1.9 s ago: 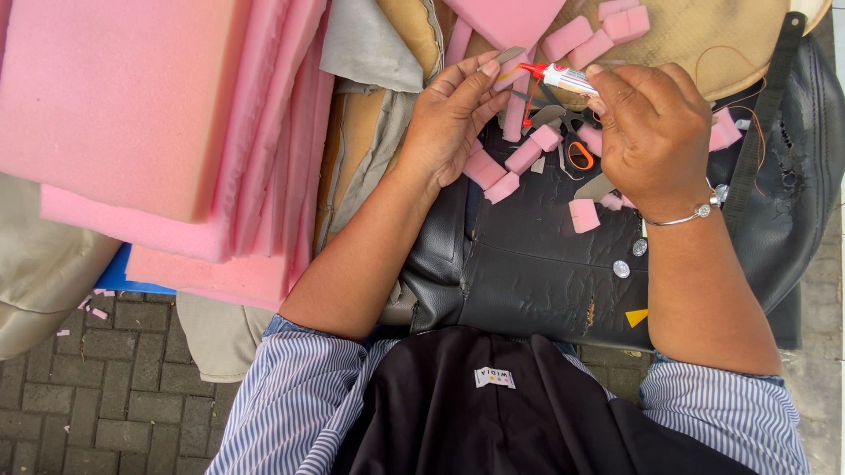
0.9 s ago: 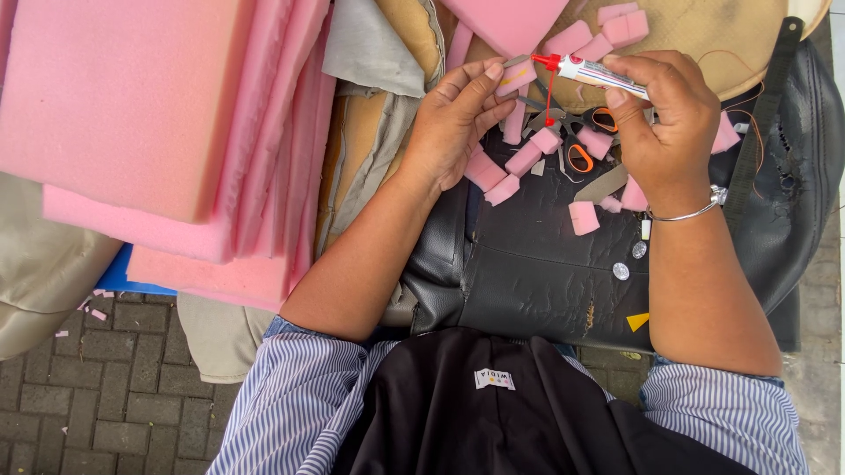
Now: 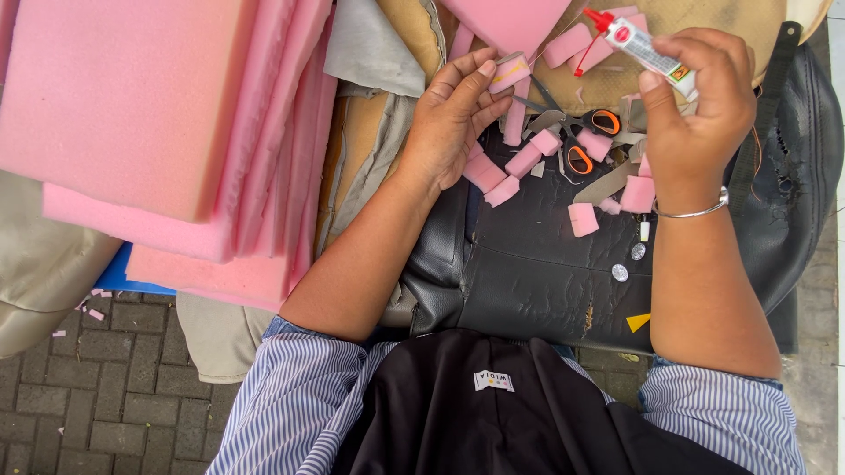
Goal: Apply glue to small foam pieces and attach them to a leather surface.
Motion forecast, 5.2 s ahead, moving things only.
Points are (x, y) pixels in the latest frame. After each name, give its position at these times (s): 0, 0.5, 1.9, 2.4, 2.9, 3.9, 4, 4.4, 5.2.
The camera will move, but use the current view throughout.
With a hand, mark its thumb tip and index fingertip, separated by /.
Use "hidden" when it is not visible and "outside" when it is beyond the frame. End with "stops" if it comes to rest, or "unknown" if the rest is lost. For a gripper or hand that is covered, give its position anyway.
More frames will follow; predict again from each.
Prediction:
glue tube with red nozzle: (647, 51) (703, 19) (643, 59) stops
small pink foam block with grey leather: (510, 73) (514, 68) (526, 82) (541, 92) (543, 101) (548, 101) (550, 99) (534, 108) (516, 94)
grey leather strip: hidden hidden (571, 93) (546, 106) (546, 106) (548, 100) (552, 97) (538, 113) (516, 95)
left hand: (487, 67)/(495, 53) (504, 79)/(508, 60) (522, 105)/(513, 79) (533, 121)/(531, 92) (544, 125)/(535, 94) (539, 121)/(534, 77) (525, 97)/(532, 70) (533, 108)/(540, 87) (510, 91)/(514, 63)
right hand: (648, 66)/(658, 46) (699, 47)/(722, 26) (584, 96)/(596, 97) (565, 104)/(576, 106) (566, 100)/(580, 107) (554, 116)/(580, 62) (556, 117)/(588, 56) (547, 125)/(568, 66) (610, 117)/(609, 98)

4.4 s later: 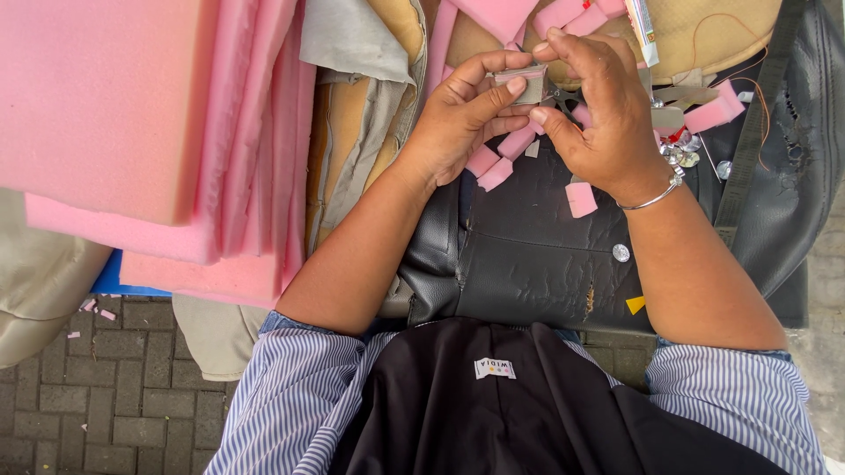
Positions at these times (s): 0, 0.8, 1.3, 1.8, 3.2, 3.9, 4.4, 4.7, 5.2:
small pink foam block with grey leather: (520, 84) (502, 70) (490, 51) (481, 42) (496, 55) (579, 66) hidden hidden hidden
grey leather strip: (524, 90) (502, 71) (490, 52) (481, 45) (496, 55) (579, 66) hidden hidden hidden
orange and black scissors: (554, 111) (554, 111) (558, 83) (550, 83) (623, 31) (713, 50) (696, 52) (698, 51) (684, 39)
small pink foam block with grey leather: hidden hidden hidden hidden (579, 94) (579, 94) (579, 94) (582, 81) (590, 47)
left hand: (519, 85)/(526, 60) (495, 68)/(498, 36) (478, 55)/(477, 36) (472, 52)/(453, 3) (505, 76)/(483, 25) (581, 84)/(576, 69) (589, 108)/(608, 62) (597, 125)/(639, 78) (577, 76)/(584, 49)
right hand: (535, 102)/(553, 36) (604, 88)/(602, 68) (572, 125)/(574, 83) (581, 122)/(562, 83) (599, 51)/(615, 12) (709, 7)/(736, 47) (668, 23)/(695, 54) (667, 27)/(688, 48) (635, 46)/(642, 13)

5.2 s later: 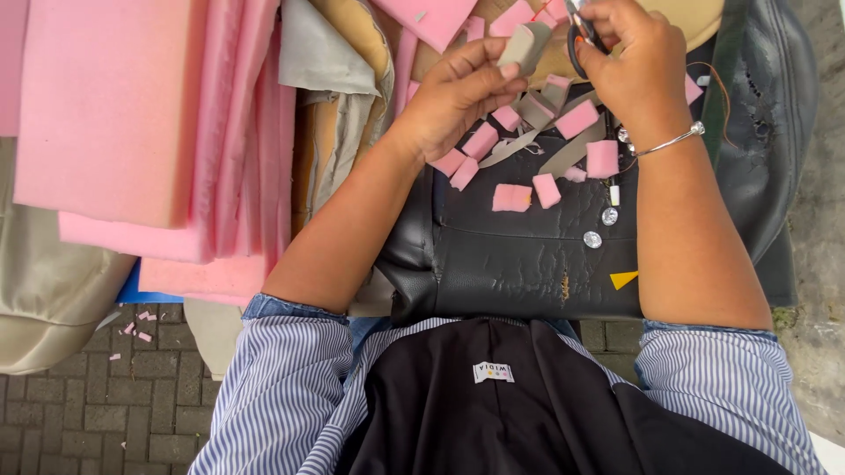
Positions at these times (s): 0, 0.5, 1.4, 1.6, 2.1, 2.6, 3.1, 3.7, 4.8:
glue tube with red nozzle: (581, 31) (581, 31) (581, 31) (581, 31) (581, 31) (591, 37) (598, 41) (508, 57) (504, 67)
orange and black scissors: (578, 29) (528, 47) (507, 57) (494, 41) (494, 46) stops
small pink foam block with grey leather: (524, 47) (454, 51) (451, 58) (454, 56) (458, 60) (463, 64) stops
left hand: (514, 74)/(520, 50) (451, 74)/(449, 43) (437, 64)/(435, 52) (440, 64)/(440, 42) (443, 65)/(443, 44) (448, 67)/(446, 38) (450, 68)/(453, 45) (474, 84)/(460, 41) (468, 81)/(457, 47)
right hand: (578, 44)/(578, 14) (552, 52)/(540, 32) (521, 97)/(514, 88) (523, 82)/(527, 77) (511, 108)/(505, 109) (531, 77)/(530, 72) (598, 55)/(619, 34) (543, 57)/(521, 39) (541, 60)/(521, 50)

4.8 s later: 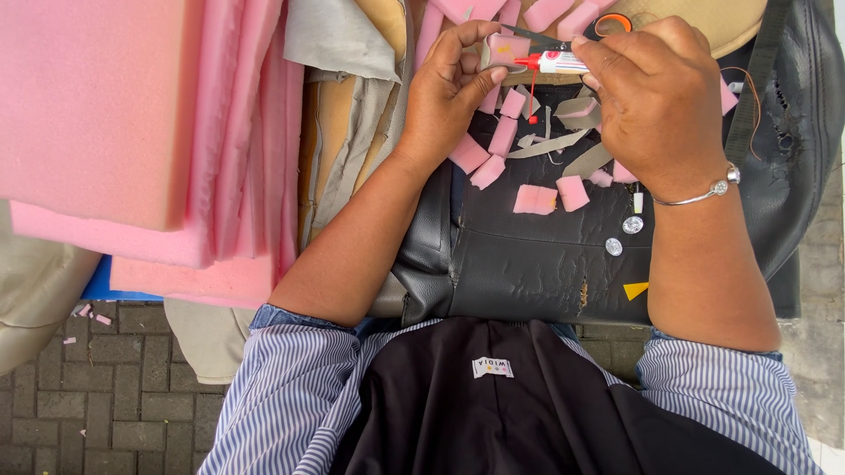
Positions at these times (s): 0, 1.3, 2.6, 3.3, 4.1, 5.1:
glue tube with red nozzle: (561, 62) (565, 60) (645, 17) (650, 41) stops
small pink foam block with grey leather: (506, 51) (501, 46) (528, 80) (494, 44) (496, 45) (506, 54)
oblong pink foam piece: (525, 113) (525, 113) (525, 113) (546, 107) (536, 169) (536, 169)
left hand: (503, 71)/(496, 32) (497, 65)/(487, 29) (526, 97)/(519, 55) (493, 59)/(480, 26) (495, 61)/(483, 25) (504, 72)/(494, 31)
right hand: (595, 56)/(576, 43) (606, 59)/(578, 43) (647, 30)/(662, 14) (558, 116)/(550, 75) (546, 99)/(544, 105) (554, 103)/(541, 109)

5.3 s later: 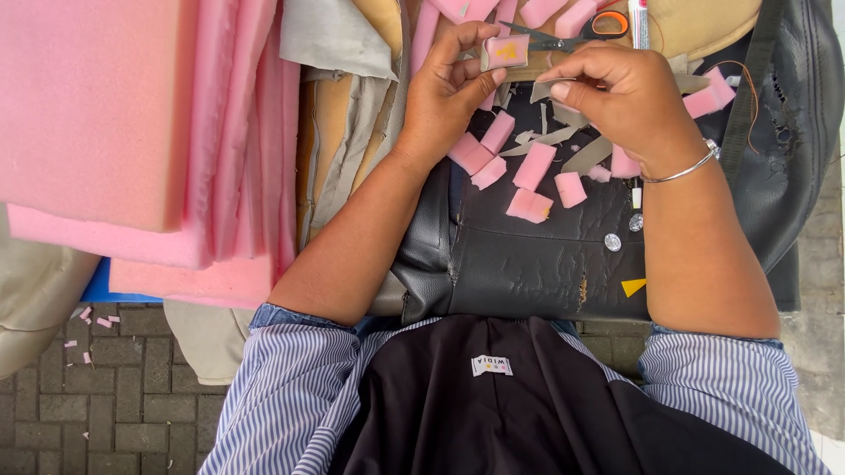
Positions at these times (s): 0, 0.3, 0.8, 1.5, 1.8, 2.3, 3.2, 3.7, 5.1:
small pink foam block with grey leather: (506, 51) (517, 62) (523, 74) (526, 71) (529, 68) (524, 63) (533, 63) (509, 52) (534, 75)
grey leather strip: (547, 90) (544, 72) (533, 74) (530, 70) (529, 67) (524, 63) (533, 63) (509, 52) (534, 75)
left hand: (503, 72)/(494, 33) (512, 85)/(506, 44) (518, 92)/(519, 54) (521, 86)/(516, 60) (520, 83)/(519, 59) (512, 77)/(510, 39) (512, 76)/(513, 44) (504, 75)/(481, 26) (520, 86)/(527, 66)
right hand: (554, 87)/(544, 76) (554, 71)/(559, 62) (548, 71)/(565, 53) (539, 72)/(557, 55) (537, 77)/(542, 47) (538, 66)/(539, 57) (539, 65)/(540, 47) (534, 77)/(538, 55) (550, 56)/(554, 50)

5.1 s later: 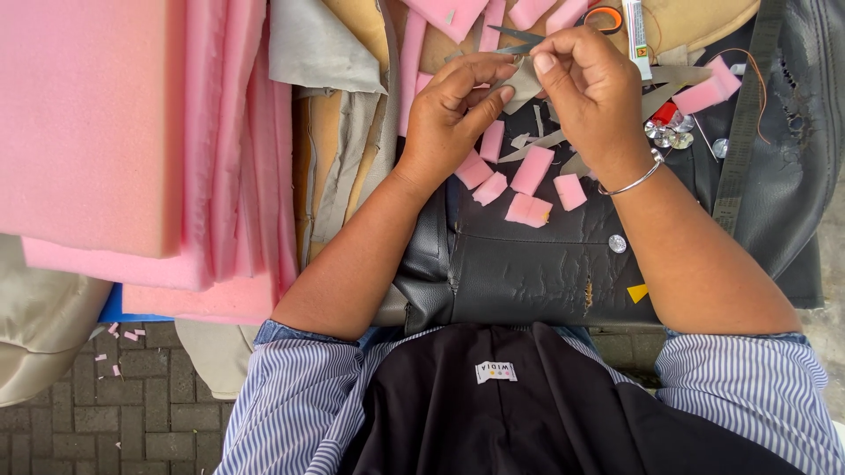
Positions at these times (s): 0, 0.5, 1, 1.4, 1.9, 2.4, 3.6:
small pink foam block with grey leather: (520, 82) (510, 84) (507, 85) (623, 50) hidden hidden hidden
grey leather strip: (520, 82) (510, 84) (507, 85) (623, 50) hidden hidden hidden
leather-wrapped foam block: hidden hidden hidden (569, 109) (566, 112) (525, 94) hidden
left hand: (507, 93)/(512, 73) (512, 101)/(500, 68) (506, 99)/(495, 71) (518, 103)/(516, 71) (492, 85)/(497, 66) (525, 114)/(515, 69) (524, 134)/(523, 105)
right hand: (535, 62)/(539, 55) (526, 74)/(531, 59) (518, 86)/(529, 63) (643, 25)/(670, 33) (588, 133)/(560, 88) (544, 113)/(539, 71) (589, 113)/(570, 99)

